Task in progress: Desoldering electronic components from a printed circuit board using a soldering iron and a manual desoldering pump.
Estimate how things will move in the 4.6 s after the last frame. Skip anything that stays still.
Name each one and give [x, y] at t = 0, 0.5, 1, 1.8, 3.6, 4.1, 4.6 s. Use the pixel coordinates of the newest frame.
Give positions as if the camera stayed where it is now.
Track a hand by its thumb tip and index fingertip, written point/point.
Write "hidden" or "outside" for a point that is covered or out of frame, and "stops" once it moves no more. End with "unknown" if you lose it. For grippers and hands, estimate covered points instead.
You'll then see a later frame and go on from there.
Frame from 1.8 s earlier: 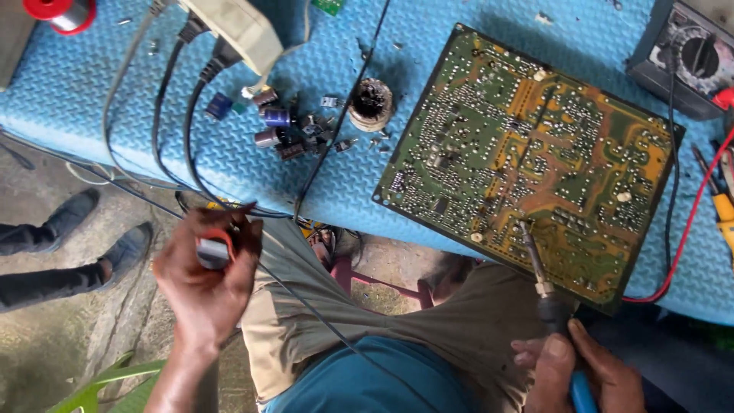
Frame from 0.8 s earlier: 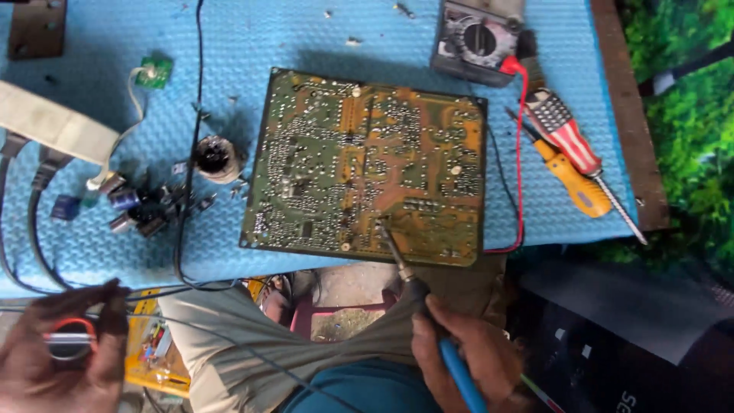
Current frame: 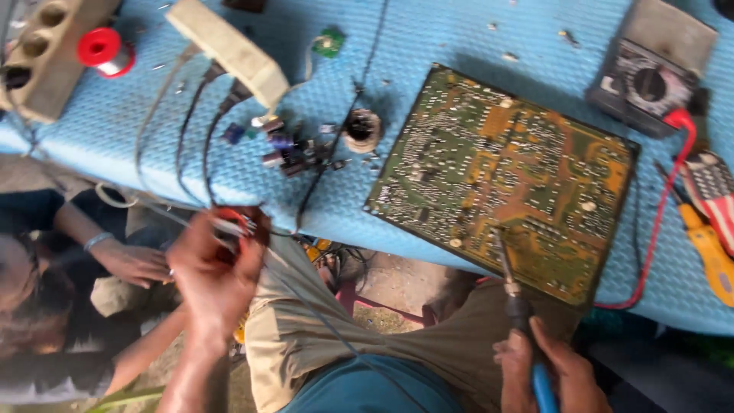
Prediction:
blue-handled soldering iron: [520, 315] [526, 314] [525, 311] [533, 316] [507, 331] [458, 334] [455, 335]
red desoldering pump: [233, 226] [100, 52] [66, 72] [198, 219] [195, 243] [375, 336] [380, 355]
red spool of solder wire: [105, 53] [105, 53] [96, 67] [208, 180] [242, 237] [403, 336] hidden
left hand: [263, 225]/[251, 220] [133, 58]/[91, 41] [111, 58]/[97, 68] [176, 169]/[221, 211] [254, 241]/[242, 234] [423, 378]/[414, 334] [418, 347]/[412, 346]
right hand: [521, 332]/[533, 322] [521, 334]/[537, 315] [521, 331]/[536, 316] [530, 339]/[545, 322] [489, 353]/[471, 326] [438, 384]/[445, 351] [433, 376]/[438, 352]

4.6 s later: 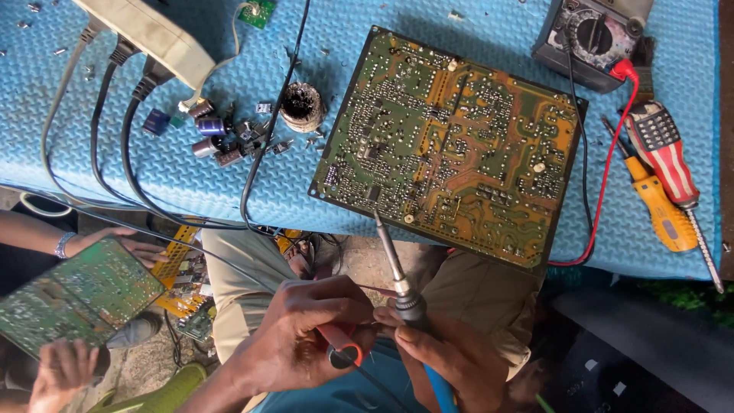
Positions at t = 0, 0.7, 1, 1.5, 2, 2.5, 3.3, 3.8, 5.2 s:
blue-handled soldering iron: [413, 312] [403, 313] [467, 299] [434, 308] [497, 307] [558, 308] [510, 287] [504, 284] [501, 283]
red desoldering pump: [337, 342] [298, 357] [272, 341] [332, 346] [334, 345] [355, 283] [373, 264] stops
left hand: [376, 329]/[370, 328] [345, 331]/[342, 333] [325, 312]/[327, 313] [379, 342]/[388, 318] [383, 323]/[381, 326] [390, 249]/[387, 263] [403, 236]/[394, 245] stops
right hand: [394, 355]/[396, 332] [396, 360]/[389, 335] [424, 323]/[447, 312] [406, 353]/[418, 329] [458, 338]/[465, 313] [583, 357]/[590, 319] [524, 317]/[531, 297] stops

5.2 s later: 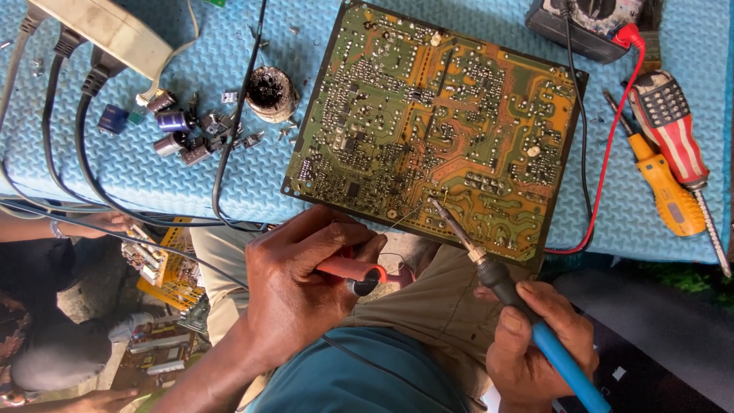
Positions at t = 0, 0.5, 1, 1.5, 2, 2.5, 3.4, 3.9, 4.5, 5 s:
right hand: [514, 313]/[530, 291] [513, 311]/[529, 290] [513, 312]/[531, 293] [515, 312]/[524, 290] [519, 312]/[533, 289] [519, 309]/[533, 286] [516, 311]/[528, 285] [522, 312]/[535, 289] [503, 315]/[515, 295] [512, 313]/[523, 291]

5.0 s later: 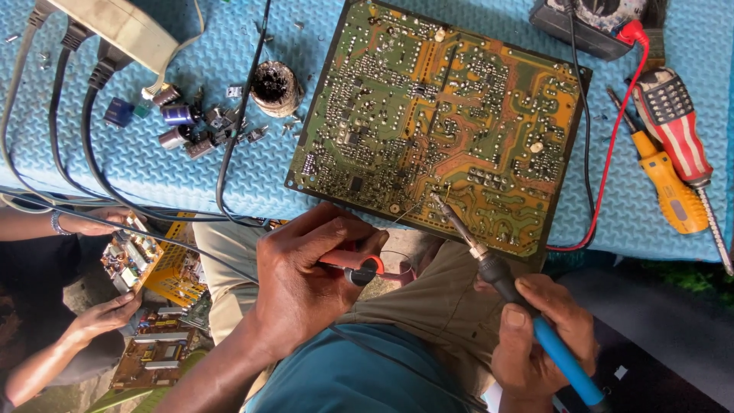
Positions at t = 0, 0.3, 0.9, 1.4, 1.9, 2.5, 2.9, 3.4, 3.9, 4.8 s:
blue-handled soldering iron: [497, 273] [499, 272] [492, 273] [490, 275] [491, 275] [493, 272] [493, 273] [481, 279] [477, 279] [491, 273]
right hand: [514, 309]/[525, 287] [517, 305]/[527, 281] [508, 310]/[519, 288] [501, 312]/[510, 291] [506, 313]/[516, 286] [509, 309]/[521, 286] [510, 312]/[523, 286] [492, 321]/[503, 297] [484, 325]/[493, 298] [505, 310]/[517, 287]

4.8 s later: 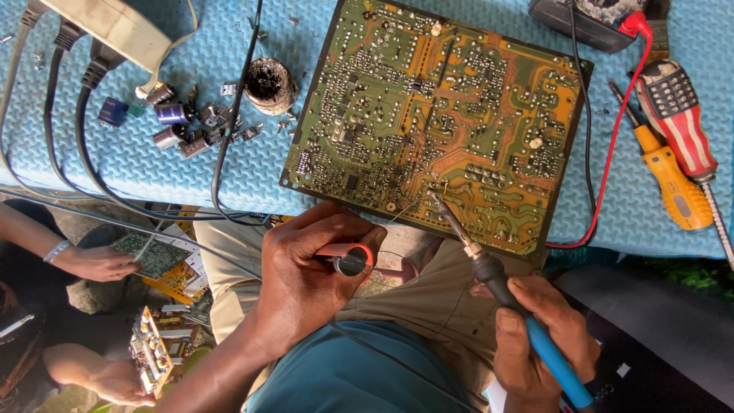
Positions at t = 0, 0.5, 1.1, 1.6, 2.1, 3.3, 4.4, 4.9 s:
right hand: [504, 309]/[515, 286] [515, 314]/[526, 289] [512, 312]/[520, 285] [505, 314]/[517, 291] [512, 313]/[524, 289] [515, 309]/[522, 282] [496, 317]/[504, 292] [494, 315]/[499, 293]

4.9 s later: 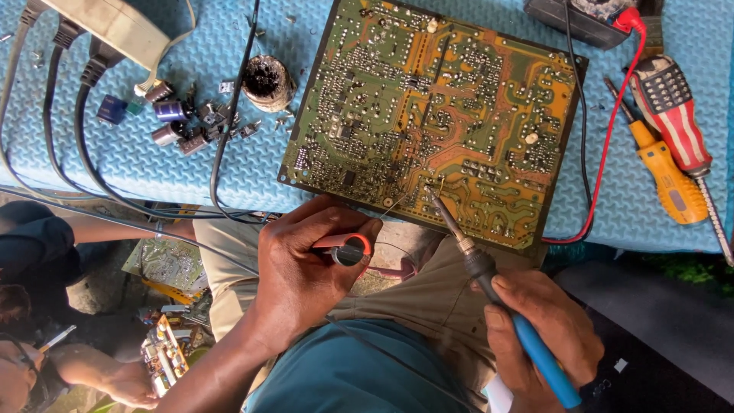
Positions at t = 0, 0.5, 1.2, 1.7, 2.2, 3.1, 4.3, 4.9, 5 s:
blue-handled soldering iron: [481, 266] [461, 275] [505, 266] [494, 259] [490, 256] [494, 256] [491, 255] stops
red desoldering pump: [342, 244] [343, 246] [358, 241] [365, 235] [366, 234] [370, 235] [372, 234] [381, 234] [381, 235]
left hand: [381, 226]/[372, 240] [378, 229]/[371, 235] [374, 233]/[385, 229] [371, 233]/[388, 220] [378, 232]/[388, 220] [370, 235]/[388, 220] [372, 234]/[391, 218] [370, 244]/[395, 218] [371, 244]/[395, 219]
right hand: [492, 307]/[497, 287] [458, 317]/[469, 296] [523, 307]/[539, 282] [511, 295]/[518, 269] [507, 292]/[518, 268] [511, 291]/[522, 267] [507, 290]/[520, 265] [504, 292]/[514, 269] [504, 293]/[514, 271]

